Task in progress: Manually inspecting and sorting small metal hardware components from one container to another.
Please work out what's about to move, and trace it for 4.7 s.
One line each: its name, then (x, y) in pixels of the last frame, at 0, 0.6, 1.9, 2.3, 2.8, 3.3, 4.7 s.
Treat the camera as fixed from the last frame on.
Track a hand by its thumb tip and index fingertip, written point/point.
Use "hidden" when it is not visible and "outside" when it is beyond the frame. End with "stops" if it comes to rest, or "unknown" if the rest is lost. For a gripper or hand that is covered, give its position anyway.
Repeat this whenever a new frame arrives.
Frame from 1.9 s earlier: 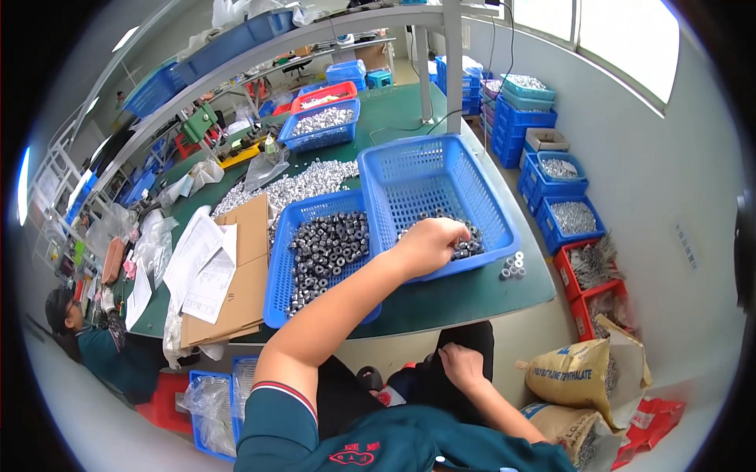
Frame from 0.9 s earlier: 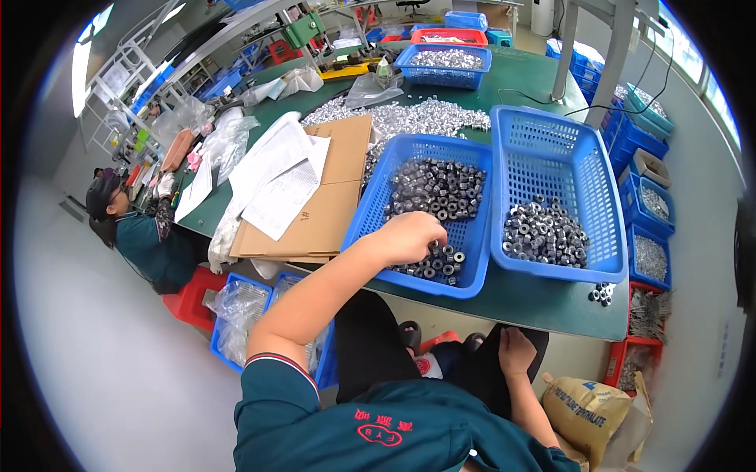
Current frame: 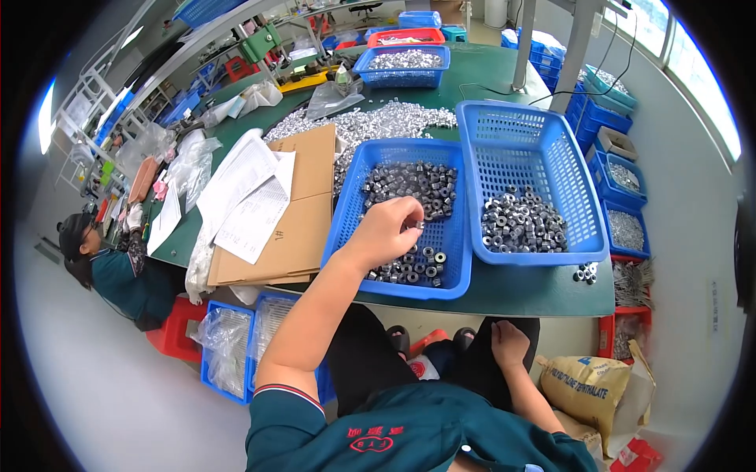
thin metal gauge pin: hidden (471, 347) (434, 364) (429, 365) hidden hidden hidden
round metal nut: (419, 224) (413, 296) (420, 361) (420, 364) hidden hidden hidden
left hand: (419, 230)/(417, 221) (417, 305)/(409, 291) (413, 363)/(417, 356) (415, 366)/(421, 358) (444, 351)/(448, 346) (524, 236)/(527, 229) (402, 257)/(402, 246)
right hand: (496, 324)/(500, 328) (473, 348)/(477, 348) (439, 367)/(437, 370) (440, 371)/(442, 369) (468, 347)/(460, 356) (492, 341)/(496, 344) (543, 234)/(546, 241)

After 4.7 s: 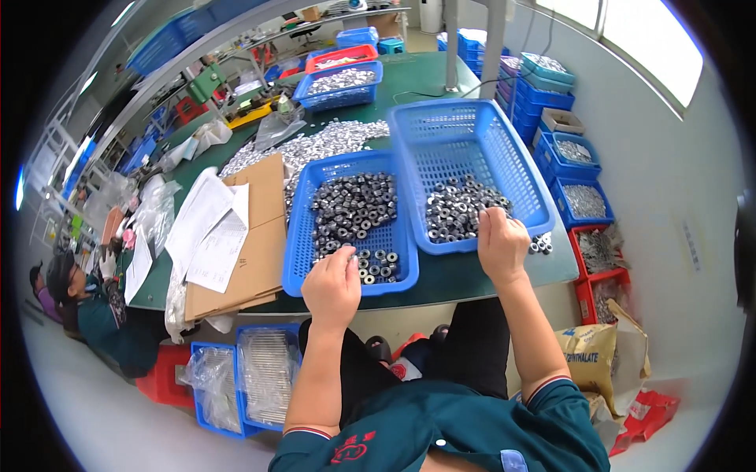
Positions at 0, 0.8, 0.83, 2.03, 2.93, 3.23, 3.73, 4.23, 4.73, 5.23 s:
blue basket with nuts and plastic film: (351, 221) (351, 221) (351, 221) (343, 215) (331, 201) stops
left hand: (353, 261)/(352, 251) (322, 262)/(320, 250) (305, 264)/(303, 252) (299, 256)/(289, 232) (263, 219)/(261, 195) (265, 217)/(263, 195) (260, 214)/(260, 198) (258, 219)/(259, 202) (271, 228)/(256, 207) (280, 233)/(260, 212)
right hand: (483, 213)/(488, 219) (497, 220)/(501, 225) (498, 220)/(502, 225) (362, 272)/(366, 269) (318, 275)/(318, 267) (320, 277)/(321, 270) (316, 277)/(317, 269) (320, 268)/(318, 261) (336, 254)/(338, 251) (357, 224)/(361, 219)

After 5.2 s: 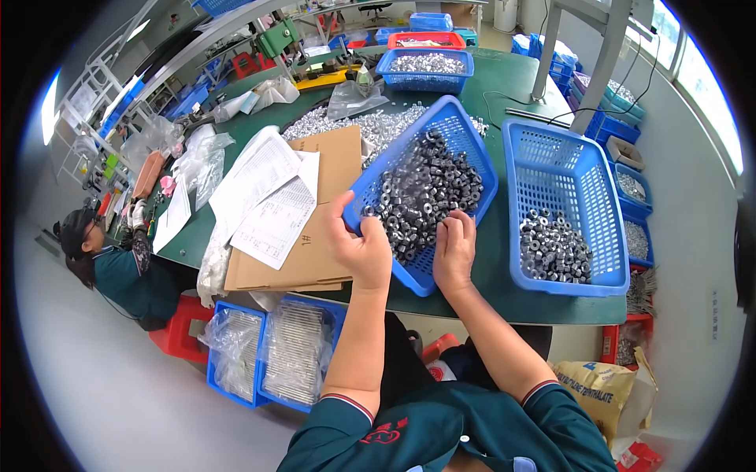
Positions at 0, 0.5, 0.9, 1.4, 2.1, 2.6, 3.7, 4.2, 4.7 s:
left hand: (362, 221)/(346, 194) (356, 228)/(346, 205) (346, 225)/(333, 202) (434, 265)/(434, 237) (450, 266)/(446, 238) (500, 224)/(501, 209) (504, 208)/(502, 205) (485, 239)/(476, 235) (467, 259)/(462, 255)
right hand: (440, 225)/(445, 221) (426, 226)/(430, 225) (418, 224)/(423, 223) (447, 215)/(447, 215) (476, 250)/(477, 250) (501, 295)/(503, 293) (484, 299)/(487, 295) unknown

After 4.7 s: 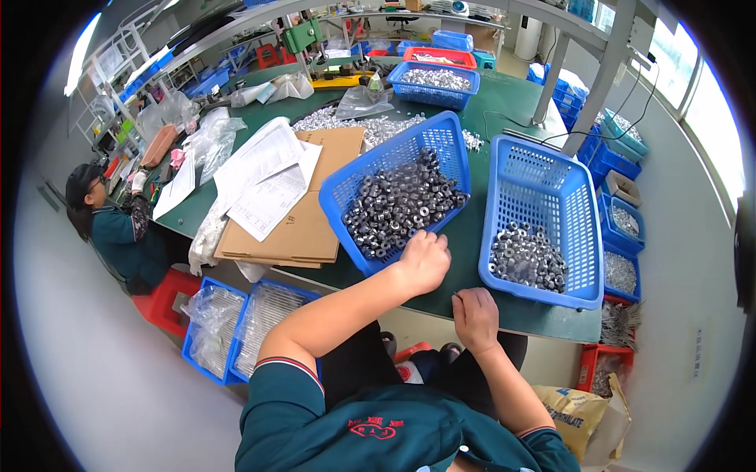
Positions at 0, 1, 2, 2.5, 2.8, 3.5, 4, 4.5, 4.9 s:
thin metal gauge pin: hidden hidden hidden hidden (456, 292) (460, 322) (463, 338) (431, 354) (431, 367)
round metal nut: hidden hidden hidden hidden hidden hidden (437, 301) (417, 345) (417, 360)
handful of metal nuts: (476, 219) (476, 219) hidden hidden (436, 273) (427, 263) (421, 256) stops
left hand: (445, 262)/(440, 257) (466, 215)/(461, 213) (465, 248)/(464, 247) (443, 269)/(447, 259) (429, 278)/(439, 262) (436, 277)/(439, 263) (438, 308)/(439, 295) (408, 349)/(413, 334) (412, 365)/(417, 345)

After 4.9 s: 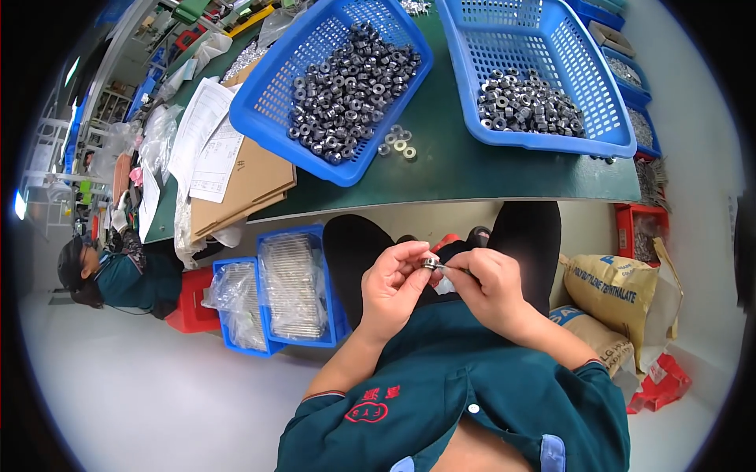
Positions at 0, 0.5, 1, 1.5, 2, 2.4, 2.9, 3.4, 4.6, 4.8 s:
thin metal gauge pin: (450, 268) (449, 267) (445, 265) (479, 235) (474, 247) (458, 256) (459, 258) (463, 239) (441, 244) (440, 251)
round metal nut: (410, 152) (410, 152) (410, 152) hidden hidden hidden (419, 163) (417, 192) (412, 233) (417, 237)
left hand: (426, 271)/(424, 245) (426, 272)/(425, 241) (426, 272)/(443, 237) (474, 140)/(494, 127) (475, 85)/(486, 80) (413, 173)/(412, 152) (417, 175)/(415, 166) (410, 195)/(415, 178) (407, 235)/(408, 222) (408, 239)/(407, 227)
right hand: (450, 272)/(456, 269) (453, 269)/(452, 271) (455, 268)/(459, 267) (484, 238)/(478, 246) (479, 251)/(475, 257) (464, 257)/(461, 262) (464, 259)/(461, 262) (467, 245)/(465, 243) (448, 249)/(445, 252) (446, 257)/(446, 255)

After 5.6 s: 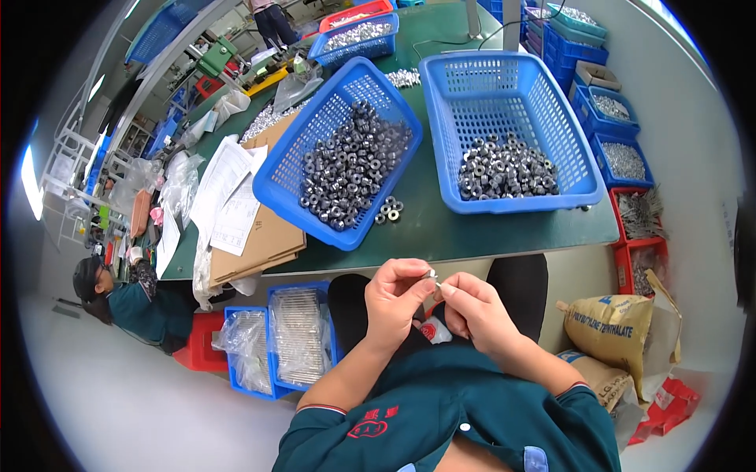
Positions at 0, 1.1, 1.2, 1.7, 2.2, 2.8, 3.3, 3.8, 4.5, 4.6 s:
thin metal gauge pin: (439, 284) (445, 299) (445, 299) (445, 299) (443, 289) (429, 307) (432, 309) (435, 308) (466, 283) (462, 290)
round metal nut: (393, 215) hidden hidden (411, 241) (418, 273) (418, 302) (422, 310) (427, 308) hidden hidden
left hand: (431, 279)/(421, 269) (399, 230)/(395, 216) (399, 230)/(394, 217) (413, 246)/(415, 233) (417, 282)/(414, 265) (418, 309)/(416, 287) (418, 314)/(421, 281) (422, 314)/(431, 282) (471, 200)/(477, 193) (477, 174)/(485, 172)
right hand: (447, 286)/(440, 297) (450, 302)/(447, 309) (451, 303)/(447, 310) (450, 301)/(448, 308) (448, 295)/(447, 294) (437, 314)/(441, 311) (439, 313)/(439, 314) (450, 311)/(450, 308) (472, 284)/(466, 290) (467, 293)/(462, 297)

